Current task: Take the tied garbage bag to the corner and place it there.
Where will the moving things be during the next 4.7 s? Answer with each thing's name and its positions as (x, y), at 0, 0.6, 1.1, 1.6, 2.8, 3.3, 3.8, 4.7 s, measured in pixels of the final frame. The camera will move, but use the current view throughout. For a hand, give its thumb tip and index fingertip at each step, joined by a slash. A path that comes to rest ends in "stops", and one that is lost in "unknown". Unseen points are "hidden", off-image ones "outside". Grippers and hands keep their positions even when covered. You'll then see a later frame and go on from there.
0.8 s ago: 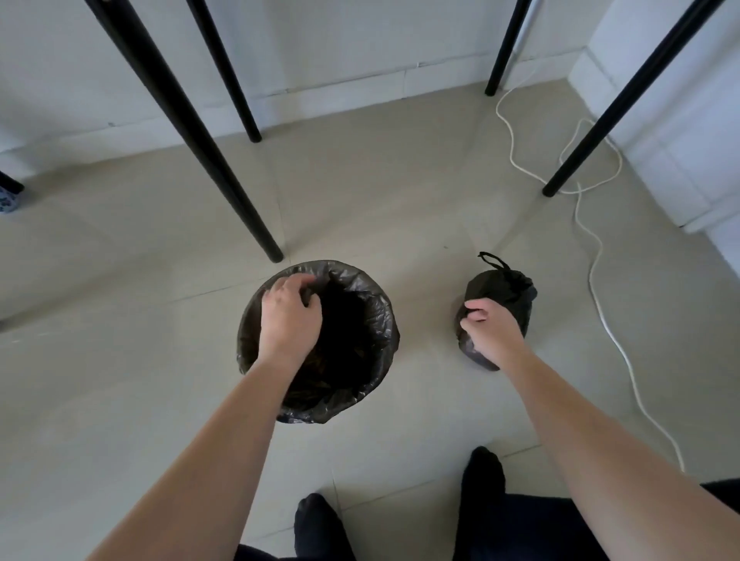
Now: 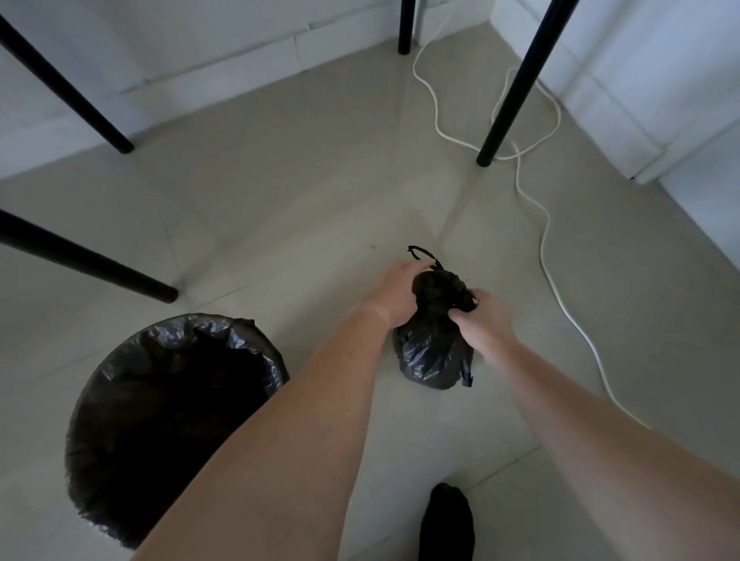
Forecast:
tied black garbage bag: (435, 332) (426, 356) (419, 348) (356, 387) hidden hidden hidden hidden
left hand: (404, 297)/(427, 265) (407, 316)/(411, 315) (401, 331)/(408, 314) (323, 301)/(335, 280) unknown
right hand: (454, 315)/(456, 306) (432, 349)/(430, 325) (451, 333)/(448, 335) (380, 337)/(386, 299) unknown

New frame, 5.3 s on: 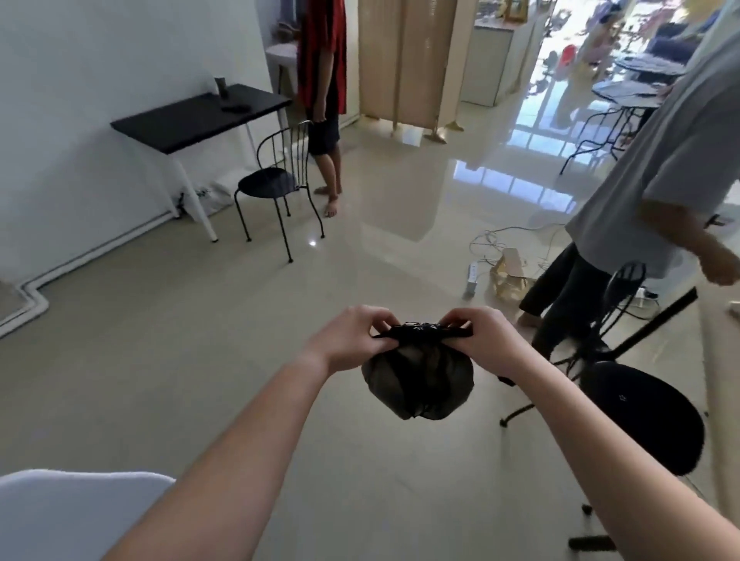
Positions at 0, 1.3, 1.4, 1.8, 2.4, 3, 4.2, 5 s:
tied black garbage bag: (419, 371) (206, 276) (202, 266) (182, 221) (101, 185) (36, 161) outside (18, 214)
left hand: (397, 342)/(402, 336) (171, 256)/(173, 251) (170, 248)/(170, 242) (150, 213)/(150, 203) (70, 177)/(71, 171) (8, 154)/(6, 148) outside (5, 216)/(6, 213)
right hand: (443, 342)/(438, 335) (221, 241)/(209, 240) (216, 232)/(205, 231) (190, 194)/(180, 194) (112, 165)/(103, 164) (47, 144)/(39, 144) outside (32, 207)/(24, 209)

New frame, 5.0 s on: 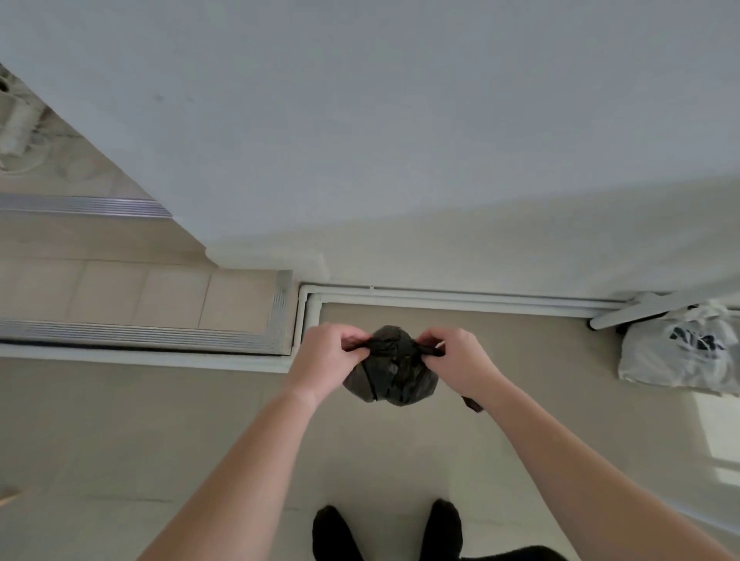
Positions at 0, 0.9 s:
tied black garbage bag: (391, 365) (383, 339)
left hand: (366, 353)/(374, 341) (367, 332)/(371, 327)
right hand: (431, 359)/(414, 348) (408, 333)/(398, 328)

